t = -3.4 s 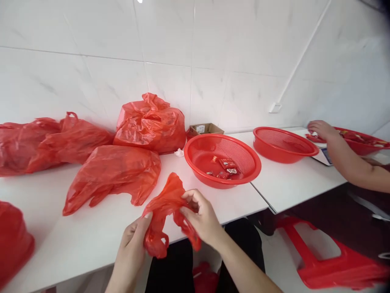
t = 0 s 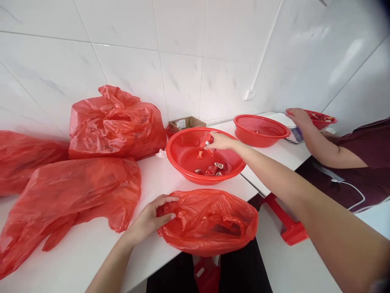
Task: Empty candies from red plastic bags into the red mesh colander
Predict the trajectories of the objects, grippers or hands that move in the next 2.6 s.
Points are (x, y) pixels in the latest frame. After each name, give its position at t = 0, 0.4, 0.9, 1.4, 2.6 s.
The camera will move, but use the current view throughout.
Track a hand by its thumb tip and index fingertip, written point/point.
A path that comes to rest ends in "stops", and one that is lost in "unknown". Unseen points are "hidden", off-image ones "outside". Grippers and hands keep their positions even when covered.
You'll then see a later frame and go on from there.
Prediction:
red plastic bag: (208, 221) (192, 213) (192, 212) (188, 213) (189, 212)
large red candy packet: (210, 146) (197, 196) (195, 204) stops
handful of small wrapped candies: (210, 170) (210, 170) (209, 171) (189, 194) (178, 206)
left hand: (175, 212)/(180, 200) (164, 214)/(171, 191) (155, 210)/(161, 188) (153, 207)/(157, 184) (152, 209)/(157, 184)
right hand: (204, 150)/(205, 144) (198, 212)/(192, 190) (219, 171)/(207, 169) (182, 189)/(182, 197) (198, 173)/(201, 172)

